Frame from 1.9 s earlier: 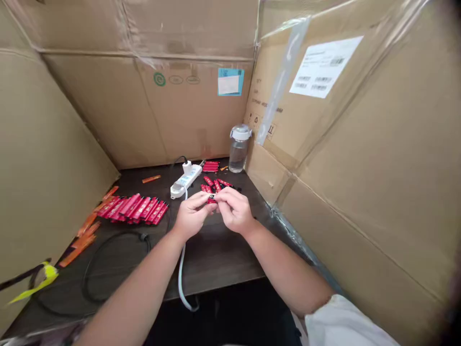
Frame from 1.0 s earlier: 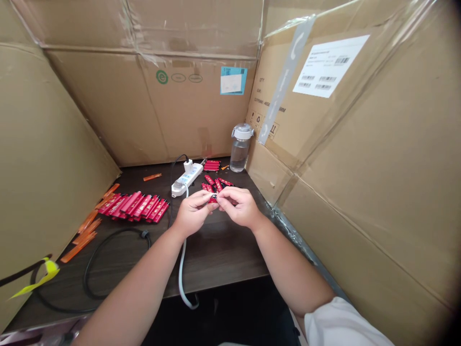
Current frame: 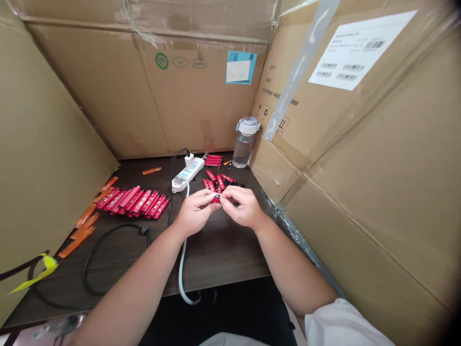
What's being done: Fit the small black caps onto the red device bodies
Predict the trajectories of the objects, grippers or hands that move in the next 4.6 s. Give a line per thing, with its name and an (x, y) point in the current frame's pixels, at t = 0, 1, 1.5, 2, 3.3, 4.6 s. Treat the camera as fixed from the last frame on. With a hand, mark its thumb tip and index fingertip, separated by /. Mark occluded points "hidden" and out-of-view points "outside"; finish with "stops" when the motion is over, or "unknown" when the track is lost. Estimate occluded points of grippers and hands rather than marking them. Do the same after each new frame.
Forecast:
red device body: (216, 200) (216, 199) (215, 198) (215, 199) (199, 199) (206, 200)
left hand: (223, 205)/(227, 202) (221, 204)/(226, 202) (220, 204)/(225, 201) (220, 205)/(225, 202) (208, 202)/(208, 200) (215, 202)/(217, 195)
right hand: (222, 200)/(222, 205) (222, 199)/(220, 201) (223, 199)/(218, 200) (224, 200)/(218, 202) (239, 202)/(239, 201) (225, 188)/(225, 189)

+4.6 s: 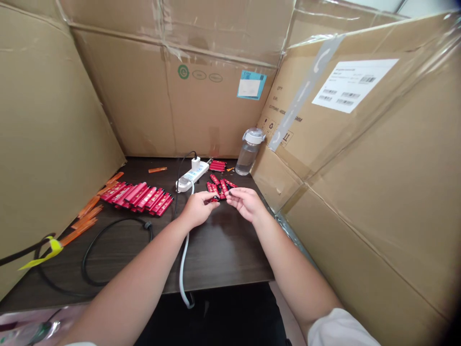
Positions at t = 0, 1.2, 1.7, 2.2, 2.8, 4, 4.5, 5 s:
left hand: (219, 202)/(221, 196) (215, 198)/(217, 192) (216, 199)/(217, 192) (217, 197)/(219, 193) (218, 200)/(222, 195) (221, 197)/(217, 204) stops
right hand: (230, 191)/(230, 191) (251, 184)/(249, 185) (244, 192)/(245, 190) (224, 194)/(223, 192) (223, 199)/(219, 196) (223, 197)/(221, 194) (221, 199)/(218, 197) (217, 202)/(217, 197)

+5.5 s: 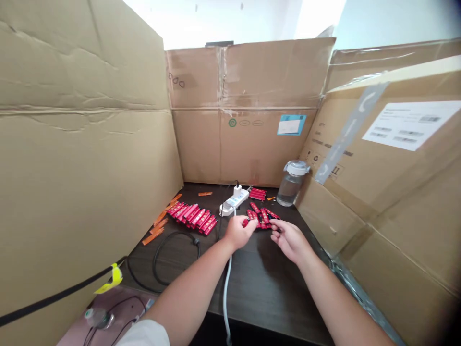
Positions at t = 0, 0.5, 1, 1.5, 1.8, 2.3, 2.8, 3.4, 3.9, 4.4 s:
red device body: (246, 222) (247, 222) (251, 227) (251, 228) (251, 227) (253, 229) (254, 227) (252, 228) (256, 227) (196, 190)
left hand: (257, 220)/(247, 231) (253, 223)/(247, 231) (258, 227)/(253, 233) (259, 228)/(251, 236) (258, 229)/(252, 232) (256, 231)/(252, 231) (254, 230)/(252, 231) (252, 229)/(250, 232) (261, 229)/(266, 231) (199, 196)/(198, 191)
right hand: (271, 221)/(271, 220) (273, 228)/(273, 219) (268, 220)/(268, 224) (271, 223)/(267, 220) (265, 224)/(263, 221) (258, 229)/(254, 222) (258, 229)/(252, 219) (254, 231)/(248, 219) (262, 225)/(259, 221) (265, 220)/(264, 217)

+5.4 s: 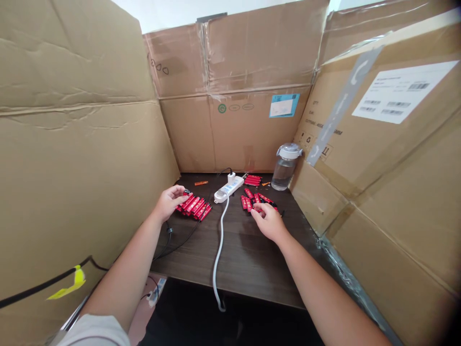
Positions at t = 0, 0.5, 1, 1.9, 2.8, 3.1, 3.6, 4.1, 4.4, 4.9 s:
left hand: (189, 197)/(186, 193) (184, 192)/(183, 192) (250, 205)/(249, 204) (252, 215)/(252, 217) (253, 217)/(246, 224) (248, 213)/(242, 220) (250, 215)/(242, 221) stops
right hand: (252, 210)/(252, 206) (251, 212)/(251, 208) (261, 207)/(260, 206) (267, 207)/(269, 205) unknown

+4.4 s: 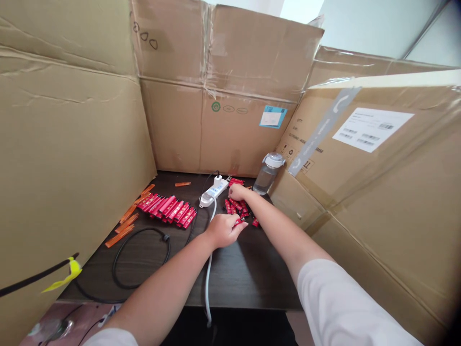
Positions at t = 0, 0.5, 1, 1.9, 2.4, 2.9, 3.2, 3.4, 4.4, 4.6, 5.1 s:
red device body: (238, 222) (239, 223) (241, 224) (235, 213) (234, 214) (235, 215) (236, 215) (235, 215) (230, 217) stops
small black cap: hidden hidden hidden hidden hidden hidden hidden (262, 212) (243, 218) (242, 219) (241, 221)
left hand: (246, 224)/(236, 229) (246, 224)/(238, 229) (246, 226)/(237, 231) (242, 214)/(239, 220) (241, 215)/(237, 221) (240, 216)/(237, 222) (241, 217)/(238, 223) (241, 216)/(238, 223) (241, 218)/(242, 216) (238, 219)/(242, 219) (237, 221)/(238, 224)
right hand: (230, 198)/(229, 197) (231, 197)/(229, 200) (245, 200)/(245, 203) (255, 217)/(257, 220) (265, 213)/(263, 212) (265, 224)/(262, 219) (267, 223)/(264, 217) (262, 217)/(260, 211) (250, 223)/(247, 215) (249, 225)/(244, 217) (242, 224)/(239, 222)

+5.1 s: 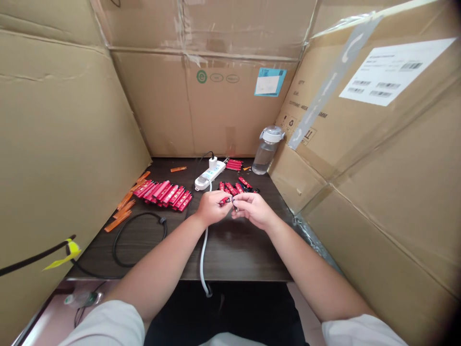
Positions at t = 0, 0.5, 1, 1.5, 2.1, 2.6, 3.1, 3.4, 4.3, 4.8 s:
red device body: (224, 201) (224, 199) (224, 201) (225, 202) (224, 199) (231, 194) (231, 193) (229, 195) (234, 193) (236, 194)
small black cap: (233, 200) (233, 200) (234, 201) (232, 201) (235, 196) (240, 189) (243, 188) (243, 188) stops
left hand: (230, 200)/(232, 204) (228, 201)/(234, 195) (229, 202)/(234, 203) (231, 202)/(230, 205) (231, 199)/(233, 195) (238, 196)/(236, 194) (234, 195)/(238, 190) (234, 195)/(237, 192) (236, 197)/(237, 192) (237, 199)/(237, 192)
right hand: (233, 203)/(232, 202) (234, 201)/(234, 201) (234, 203)/(233, 203) (233, 204)/(233, 203) (236, 200)/(234, 200) (243, 190)/(244, 189) (246, 188)/(245, 188) (244, 188)/(244, 188) (242, 192)/(239, 195) (242, 193)/(239, 195)

